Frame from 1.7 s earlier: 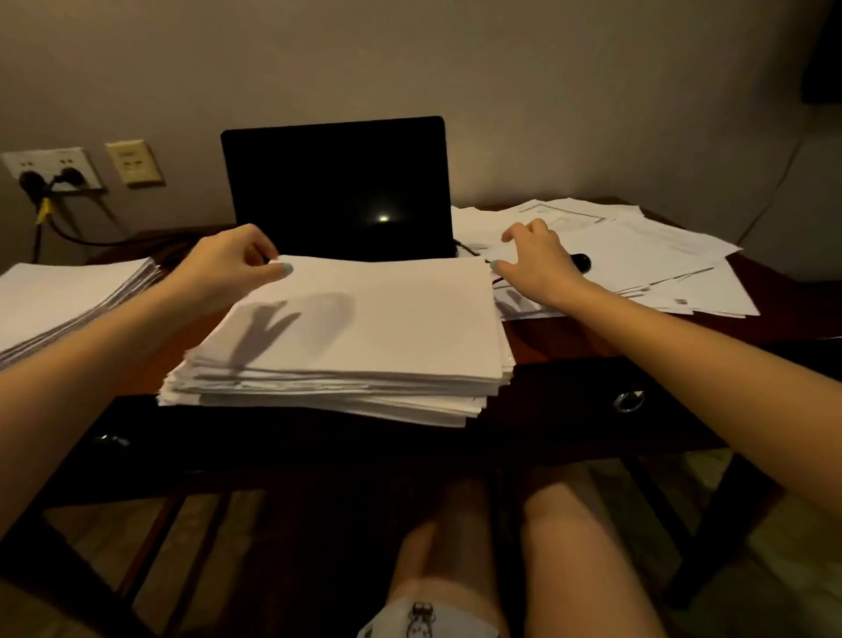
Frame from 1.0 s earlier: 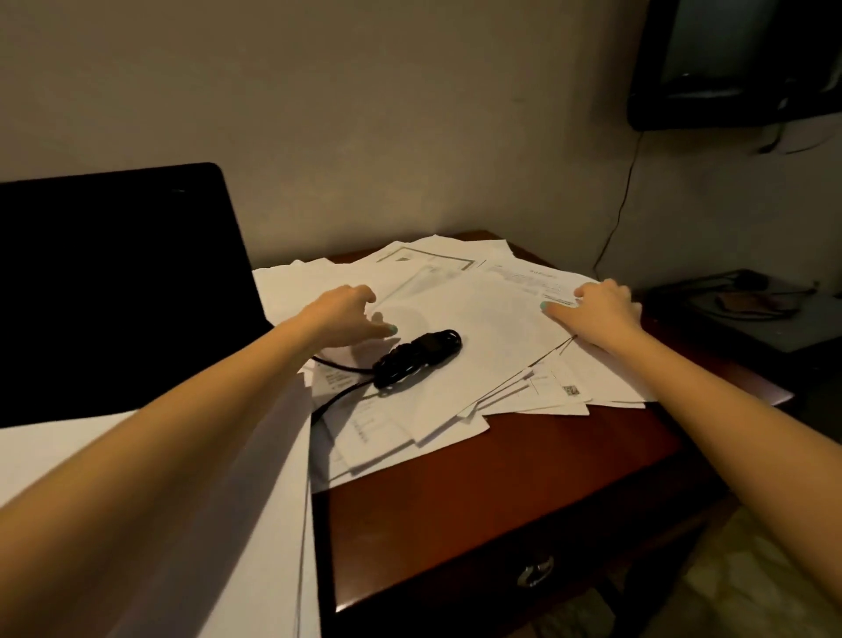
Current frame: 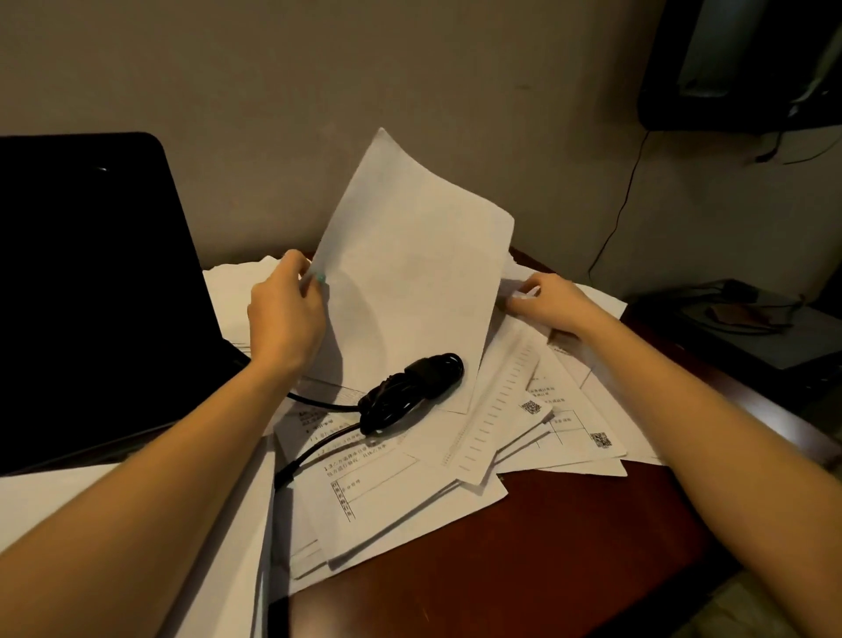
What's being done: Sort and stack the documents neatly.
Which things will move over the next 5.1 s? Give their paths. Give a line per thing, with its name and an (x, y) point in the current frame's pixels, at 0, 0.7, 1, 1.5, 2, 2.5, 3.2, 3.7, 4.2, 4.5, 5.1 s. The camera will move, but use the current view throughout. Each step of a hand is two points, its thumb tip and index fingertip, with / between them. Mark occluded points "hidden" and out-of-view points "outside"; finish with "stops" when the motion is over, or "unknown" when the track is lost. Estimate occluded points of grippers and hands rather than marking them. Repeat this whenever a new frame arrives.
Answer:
blank-faced white paper sheets: (410, 270) (408, 270) (440, 289) (447, 193) (431, 161) (414, 181) (408, 105) (301, 299) outside outside (214, 482)
left hand: (314, 267)/(312, 277) (331, 281)/(332, 287) (356, 299)/(355, 313) (366, 263)/(367, 267) (360, 247)/(318, 177) (372, 288)/(373, 285) (342, 203)/(342, 185) outside unknown
right hand: (500, 300)/(515, 300) (507, 307)/(500, 298) (521, 243)/(503, 251) (519, 203)/(518, 187) (505, 172)/(527, 152) (461, 267)/(460, 267) (540, 200)/(542, 192) (523, 249)/(513, 231) (220, 429)/(242, 397) (174, 539)/(220, 487) (424, 348)/(438, 335)

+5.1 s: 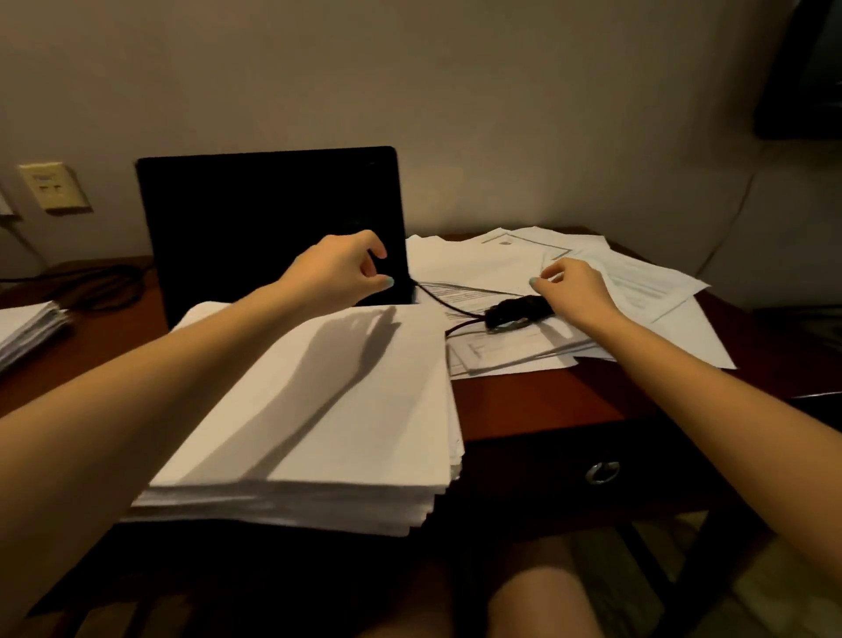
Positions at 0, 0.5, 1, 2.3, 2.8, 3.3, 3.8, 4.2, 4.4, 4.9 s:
sheets with printed spreadsheet on top: (474, 267) (474, 267) (506, 274) (533, 203) (553, 240) (555, 206) (522, 189) (531, 192) (569, 158) (528, 189)
left hand: (392, 274)/(382, 251) (513, 291)/(513, 273) (497, 258)/(493, 268) (487, 131)/(492, 135) (513, 157)/(511, 167) (488, 122)/(495, 129) (470, 83)/(473, 93) (494, 105)/(472, 95) (519, 150)/(516, 131) (494, 229)/(490, 224)
right hand: (533, 276)/(542, 274) (585, 283)/(611, 287) (595, 280)/(596, 279) (723, 172)/(722, 170) (659, 164)/(648, 159) (658, 94)/(625, 104) (577, 150)/(593, 129) (601, 168)/(609, 158) (653, 150)/(663, 145) (563, 229)/(563, 225)

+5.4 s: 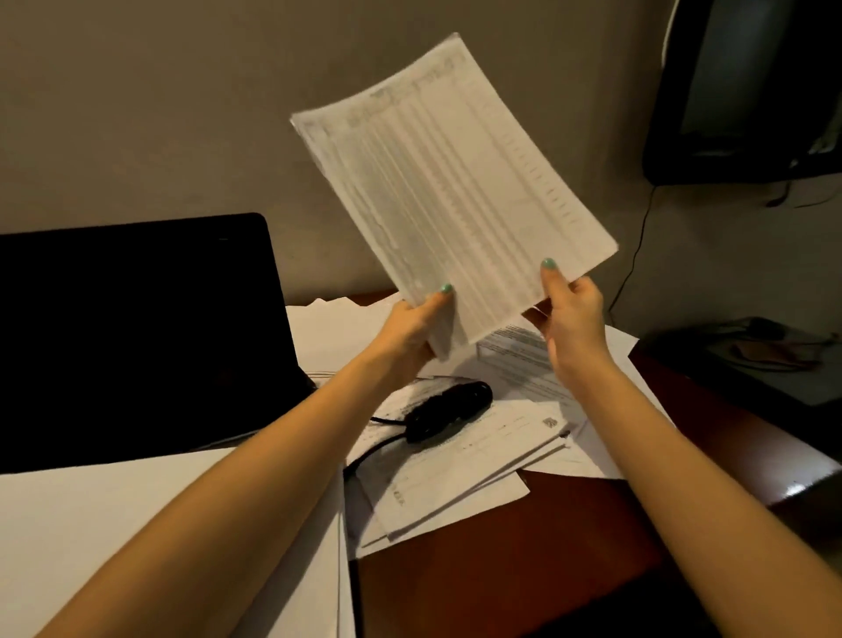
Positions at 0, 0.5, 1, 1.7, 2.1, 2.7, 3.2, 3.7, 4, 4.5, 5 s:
sheets with printed spreadsheet on top: (454, 204) (424, 292) (195, 456) (178, 470) stops
contract sheets with title and QR code: (539, 362) (539, 362) (539, 362) (539, 362) (539, 362) (546, 366) (557, 361) (540, 330) (537, 307) (542, 305) (553, 257)
left hand: (451, 288)/(454, 292) (292, 281)/(290, 269) outside outside (382, 375)/(365, 359) (496, 371)/(460, 344) (464, 336)/(458, 345) (413, 285)/(406, 266) (387, 246)/(385, 265) (450, 208)/(465, 241) (471, 254)/(475, 238)
right hand: (539, 254)/(536, 281) (544, 312)/(532, 307) (360, 416)/(362, 409) (333, 486)/(381, 427) (514, 364)/(536, 351) (585, 331)/(620, 328) (623, 304)/(617, 306) (573, 308)/(570, 305) (580, 274)/(584, 276) (601, 266)/(581, 258) (620, 196)/(615, 198)

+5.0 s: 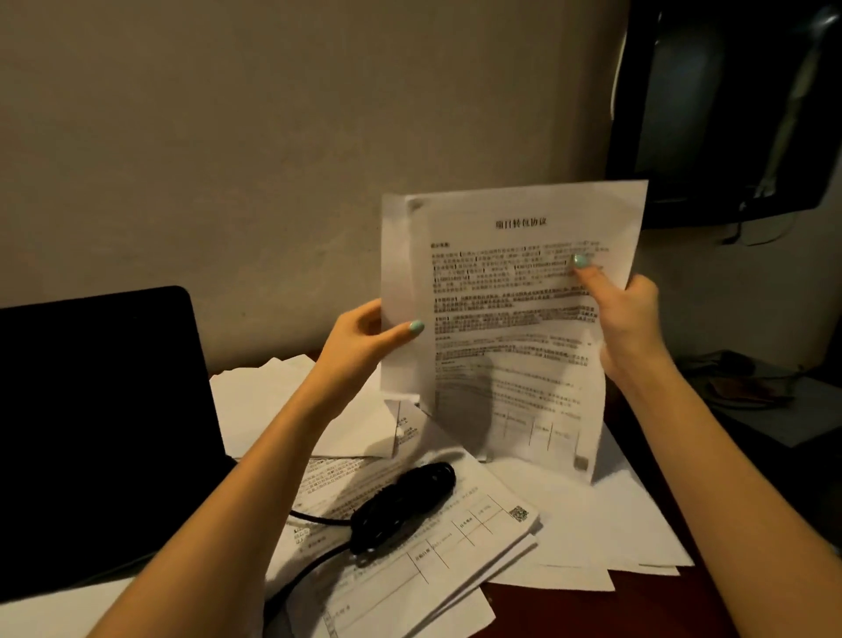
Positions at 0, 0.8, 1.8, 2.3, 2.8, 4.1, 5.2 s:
contract sheets with title and QR code: (510, 322) (449, 292) (404, 288) (444, 322) (334, 365) outside outside
bundle of dense text pages: hidden hidden hidden hidden hidden (292, 500) (365, 416)
left hand: (421, 324)/(425, 304) (401, 323)/(390, 302) (400, 347)/(401, 336) (333, 299)/(330, 295) (61, 393)/(71, 387) outside (351, 417)/(357, 416)
right hand: (574, 258)/(570, 260) (509, 295)/(519, 301) (480, 355)/(481, 344) (535, 366)/(535, 353) (513, 336)/(507, 319) (398, 585)/(422, 526) (470, 405)/(484, 402)

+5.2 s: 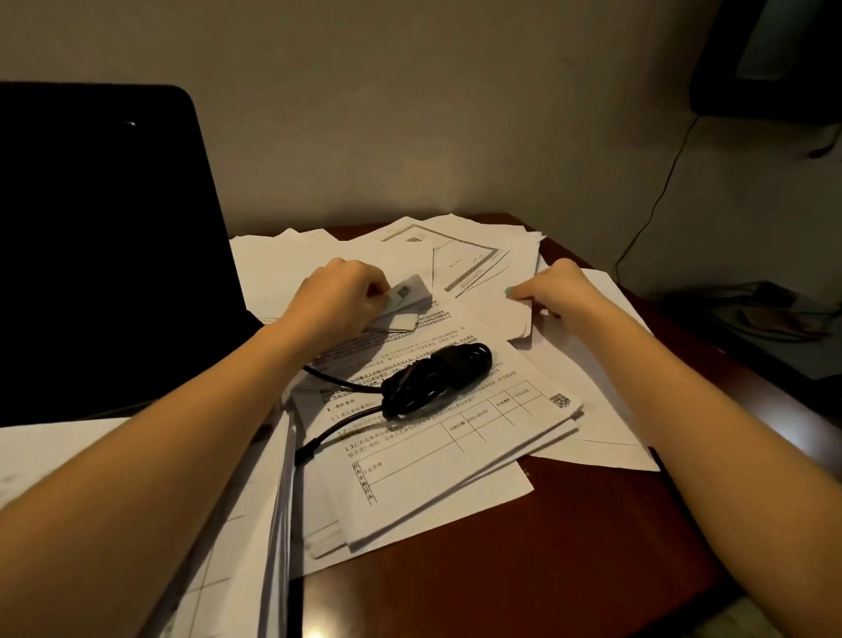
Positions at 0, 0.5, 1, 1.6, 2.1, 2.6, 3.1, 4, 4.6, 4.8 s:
bundle of dense text pages: (395, 292) (395, 273) (430, 162) (430, 177) (417, 208) (509, 200) (459, 251) (597, 101) outside outside
left hand: (380, 291)/(385, 292) (386, 237)/(360, 255) (367, 62)/(370, 71) (286, 89)/(289, 97) (265, 106)/(268, 118) (397, 252)/(401, 238) (361, 264)/(364, 262) (496, 243)/(504, 237) (447, 242)/(424, 250) (403, 171)/(371, 203)
right hand: (508, 295)/(526, 292) (629, 262)/(617, 272) (686, 197)/(672, 200) (575, 187)/(570, 183) (540, 181)/(494, 201) (585, 191)/(588, 175) (523, 251)/(514, 244) (611, 121)/(620, 89) outside outside

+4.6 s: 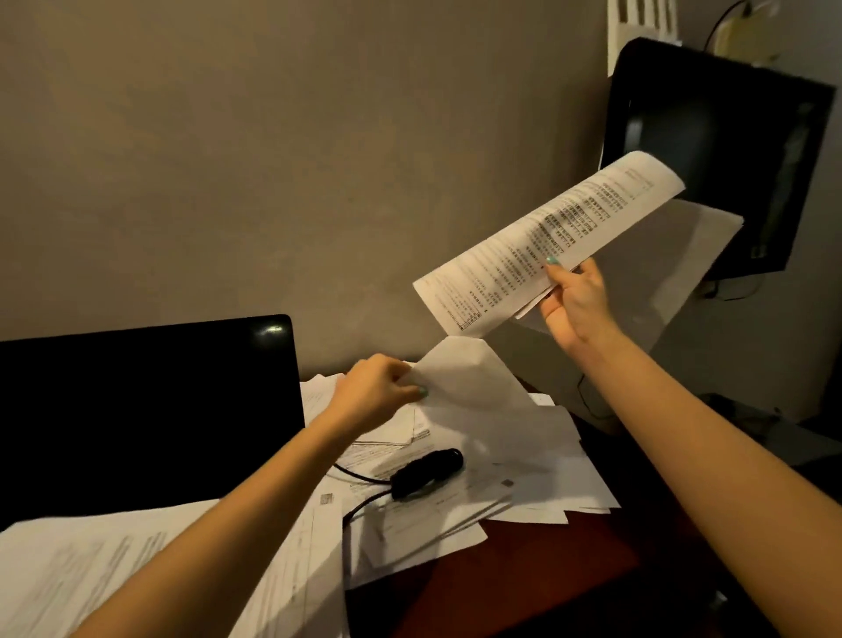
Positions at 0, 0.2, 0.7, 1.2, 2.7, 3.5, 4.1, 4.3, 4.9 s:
bundle of dense text pages: (553, 243) (543, 248) (496, 369) (460, 369) (504, 370) (527, 425) (498, 380) (494, 403) (440, 407)
left hand: (423, 387)/(412, 392) (400, 360)/(386, 375) (344, 370)/(357, 372) (436, 383)/(390, 323) (441, 406)/(419, 409) (456, 429)/(431, 416) (453, 341)/(458, 324) (448, 390)/(446, 376) (386, 384)/(399, 373)
right hand: (542, 264)/(550, 243) (538, 264)/(546, 242) (514, 349)/(502, 333) (486, 416)/(473, 400) (551, 395)/(538, 377) (574, 427)/(567, 409) (572, 343)/(564, 331) (552, 392)/(555, 391) (559, 329)/(605, 269)

